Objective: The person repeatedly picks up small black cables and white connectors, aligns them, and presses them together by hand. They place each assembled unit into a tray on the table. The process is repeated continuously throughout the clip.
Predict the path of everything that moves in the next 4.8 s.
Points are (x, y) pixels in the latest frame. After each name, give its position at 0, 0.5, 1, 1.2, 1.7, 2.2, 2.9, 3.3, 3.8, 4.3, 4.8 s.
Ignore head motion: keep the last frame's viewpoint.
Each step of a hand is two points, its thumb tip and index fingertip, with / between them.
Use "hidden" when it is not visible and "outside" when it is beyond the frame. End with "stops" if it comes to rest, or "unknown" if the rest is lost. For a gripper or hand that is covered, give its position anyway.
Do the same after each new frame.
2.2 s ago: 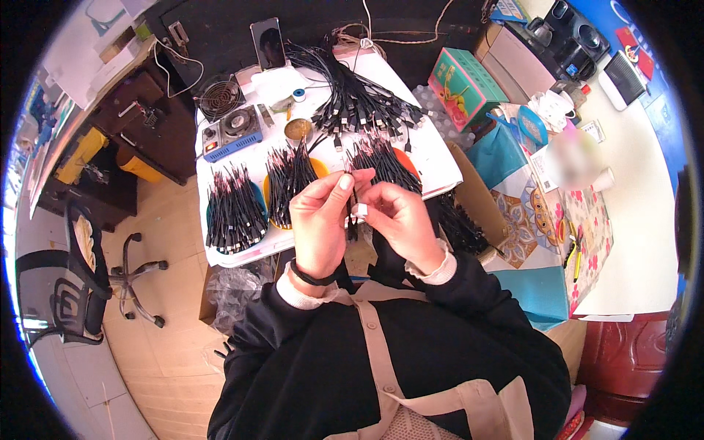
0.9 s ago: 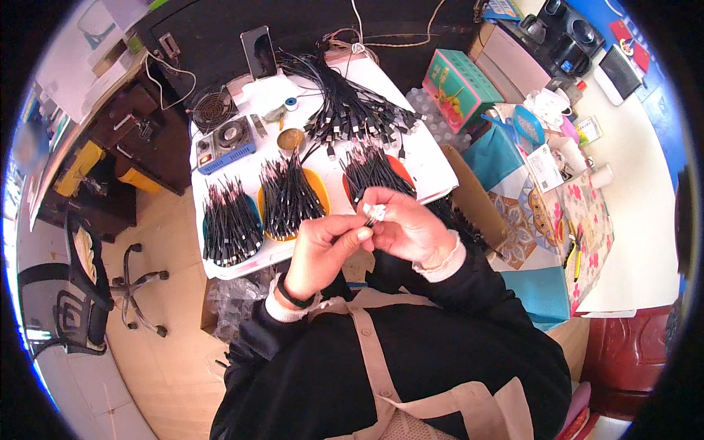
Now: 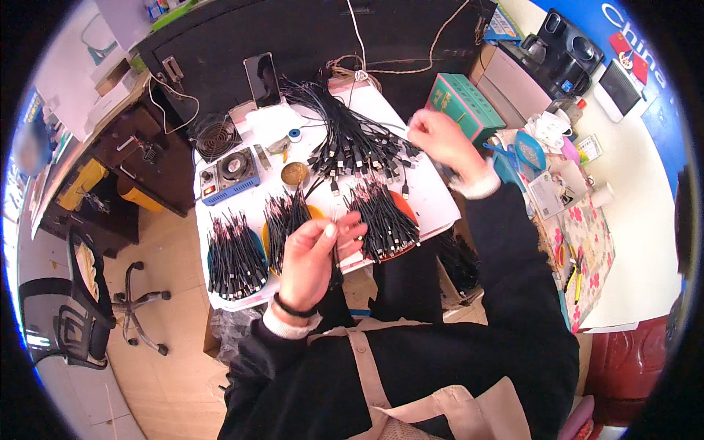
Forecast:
bunch of short black cables: (334, 253) (329, 224) (366, 300) (360, 314) (374, 322) (376, 328) (377, 323) (375, 323) (367, 317) (367, 319) (376, 339)
long black USB cable: (380, 115) (347, 282) (384, 270) (380, 302) (376, 326) (372, 343) (373, 330) (370, 330) (364, 330) (365, 334) (372, 347)
left hand: (333, 225)/(342, 229) (322, 186)/(337, 190) (368, 288)/(377, 282) (361, 289)/(375, 282) (373, 303)/(385, 298) (376, 318)/(389, 320) (378, 318)/(389, 316) (376, 321)/(387, 320) (369, 316)/(378, 314) (368, 317)/(376, 317) (377, 338)/(384, 340)
right hand: (409, 138)/(413, 137) (370, 300)/(373, 292) (410, 244)/(407, 235) (407, 275)/(405, 267) (396, 299)/(390, 292) (398, 310)/(389, 304) (388, 306)/(380, 300) (385, 308)/(370, 292) (396, 279)/(380, 285) (412, 269)/(410, 274) (396, 336)/(396, 330)

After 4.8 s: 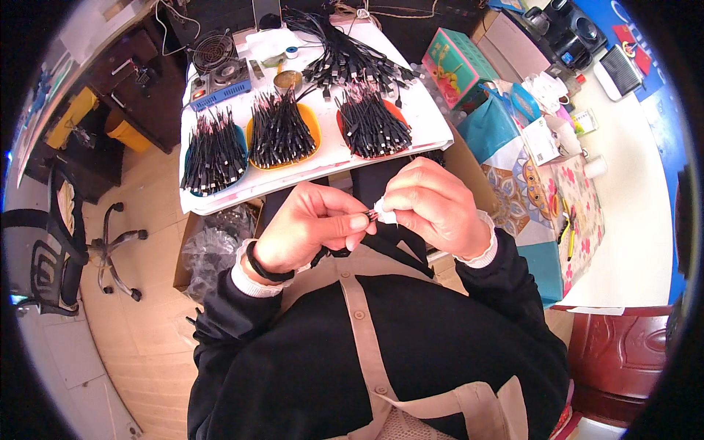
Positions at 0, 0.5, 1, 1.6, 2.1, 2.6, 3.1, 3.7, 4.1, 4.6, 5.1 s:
bunch of short black cables: (363, 220) (358, 202) (357, 213) (356, 223) (359, 239) (356, 235) (359, 249) (349, 227) (357, 229) (357, 237) (344, 180)
long black USB cable: (357, 231) (358, 205) (357, 216) (353, 225) (356, 243) (353, 240) (356, 252) (347, 229) (355, 232) (353, 242) (341, 182)
left hand: (365, 220)/(373, 226) (357, 212)/(365, 193) (356, 224)/(369, 209) (358, 229)/(365, 227) (356, 242)/(363, 233) (348, 232)/(359, 227) (358, 250)/(369, 242) (353, 230)/(360, 225) (357, 230)/(363, 225) (354, 236)/(367, 229) (344, 188)/(351, 180)
right hand: (387, 219)/(389, 203) (384, 197)/(381, 192) (381, 213)/(382, 216) (380, 225)/(379, 208) (386, 227)/(387, 221) (379, 232)/(378, 216) (383, 251)/(381, 233) (381, 227)/(379, 214) (378, 228)/(373, 233) (377, 236)/(379, 225) (371, 187)/(367, 163)

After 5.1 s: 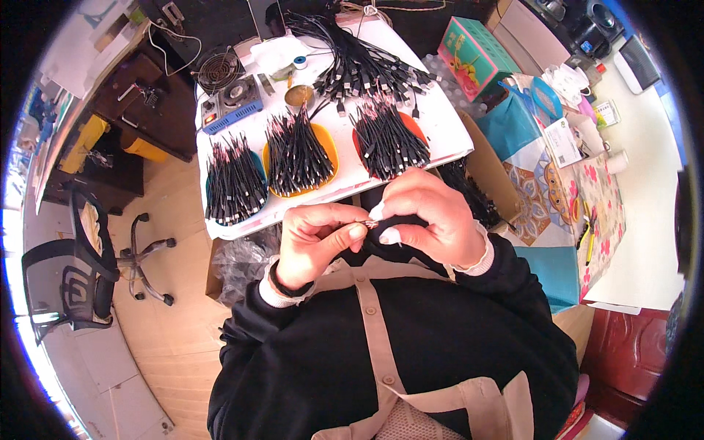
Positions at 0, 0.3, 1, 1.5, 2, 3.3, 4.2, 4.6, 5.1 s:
bunch of short black cables: (361, 225) (347, 185) (287, 98) (290, 101) (239, 95) (210, 98) (543, 96) hidden hidden
long black USB cable: (357, 228) (344, 187) (293, 169) (295, 174) (269, 176) (253, 200) (532, 131) hidden hidden
left hand: (361, 231)/(368, 221) (350, 190)/(357, 181) (298, 95)/(299, 93) (300, 96)/(300, 96) (255, 86)/(253, 85) (226, 86)/(226, 85) (276, 165)/(276, 154) (226, 168)/(222, 170) (241, 172)/(232, 177)
right hand: (386, 232)/(381, 213) (370, 191)/(365, 160) (329, 192)/(320, 207) (327, 192)/(319, 207) (317, 204)/(308, 216) (314, 222)/(311, 230) (536, 135)/(532, 133) (486, 142)/(486, 140) (357, 149)/(361, 148)

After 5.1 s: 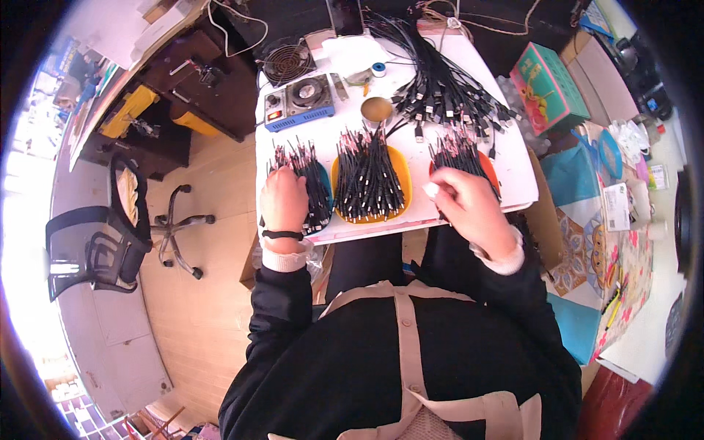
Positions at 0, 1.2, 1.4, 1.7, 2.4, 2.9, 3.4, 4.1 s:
short black cable: (288, 181) (317, 211) (352, 218) (391, 223) (416, 240) (413, 251) (382, 244) (334, 222)
short black cable: hidden (379, 184) (389, 232) (394, 235) (416, 244) (413, 253) (382, 246) (335, 225)
left hand: (302, 179)/(292, 182) (307, 176)/(315, 172) (350, 183)/(363, 177) (381, 199)/(398, 192) (410, 232)/(425, 241) (405, 242)/(421, 247) (378, 242)/(389, 234) (333, 203)/(344, 199)
right hand: (434, 189)/(437, 186) (383, 173)/(388, 173) (390, 214)/(397, 210) (397, 235)/(411, 231) (438, 222)/(434, 218) (434, 230)/(423, 225) (399, 201)/(389, 206) (385, 134)/(392, 137)

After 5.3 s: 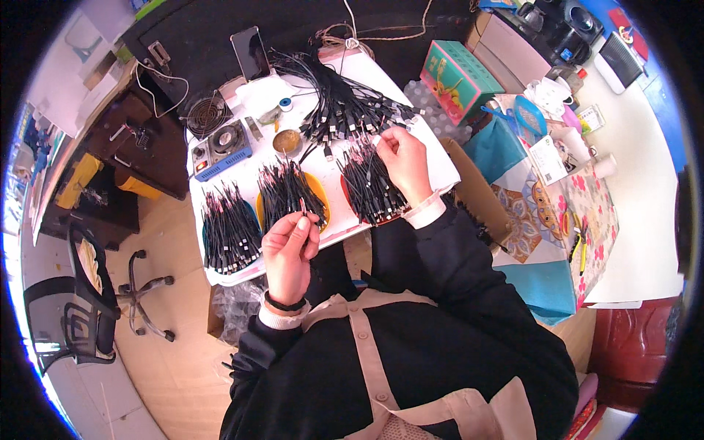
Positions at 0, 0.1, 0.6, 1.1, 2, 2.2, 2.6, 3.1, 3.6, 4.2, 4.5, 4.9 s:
short black cable: (306, 231) (309, 227) (350, 240) (360, 267) (363, 295) (365, 294) (359, 280) (322, 244) (320, 255) (313, 248) (285, 188) (292, 266)
short black cable: (306, 233) (309, 230) (350, 243) (361, 270) (363, 297) (365, 296) (359, 282) (322, 246) (320, 257) (313, 251) (286, 191) (293, 268)
short black cable: (382, 167) (387, 161) (356, 243) (364, 270) (363, 297) (365, 296) (359, 282) (322, 246) (320, 257) (314, 251) (286, 191) (293, 268)
long black USB cable: hidden hidden hidden hidden hidden hidden hidden hidden (346, 79) (376, 81) (308, 163) (330, 254)
left hand: (303, 220)/(314, 217) (306, 217)/(315, 211) (345, 223)/(353, 207) (358, 258)/(370, 248) (357, 291)/(371, 294) (360, 292)/(375, 293) (358, 279)/(367, 278) (318, 242)/(327, 242) (315, 250)/(325, 250) (305, 224)/(318, 222) (267, 161)/(281, 148) (280, 245)/(295, 248)
right hand: (379, 141)/(383, 140) (383, 136)/(388, 134) (360, 233)/(367, 231) (385, 257)/(387, 247) (382, 281)/(370, 275) (377, 281)/(370, 275) (366, 254)/(350, 253) (363, 101)/(369, 98) (358, 95)/(366, 92) (369, 79)/(373, 80) (363, 223)/(370, 217) (358, 244)/(352, 232)

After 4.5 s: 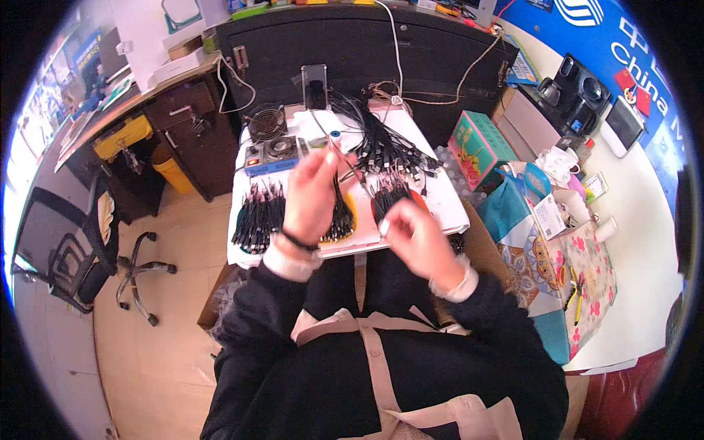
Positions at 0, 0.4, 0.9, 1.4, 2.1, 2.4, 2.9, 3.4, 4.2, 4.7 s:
short black cable: (334, 181) (332, 228) (370, 248) (384, 255) (399, 263) (401, 270) (399, 272) (396, 269) (387, 270) (387, 284)
short black cable: (334, 184) (332, 230) (370, 250) (384, 257) (399, 265) (401, 272) (399, 274) (396, 271) (387, 271) (387, 286)
short black cable: (334, 184) (332, 230) (370, 250) (384, 257) (399, 265) (401, 272) (399, 274) (396, 271) (387, 271) (387, 286)
long black USB cable: (354, 170) (359, 238) (381, 242) (388, 252) (394, 274) (396, 279) (394, 279) (391, 277) (382, 279) (381, 291)
left hand: (327, 157)/(340, 151) (329, 208)/(340, 213) (373, 227)/(384, 231) (385, 240)/(395, 240) (396, 256)/(409, 262) (398, 266)/(407, 272) (398, 272)/(405, 276) (397, 268)/(406, 272) (387, 269)/(392, 279) (386, 283)/(392, 295)
right hand: (387, 229)/(393, 225) (380, 244)/(377, 234) (402, 229)/(401, 220) (413, 233)/(410, 223) (418, 245)/(413, 243) (419, 255)/(410, 250) (410, 256)/(401, 251) (404, 252)/(395, 240) (397, 253)/(402, 262) (405, 282)/(403, 269)

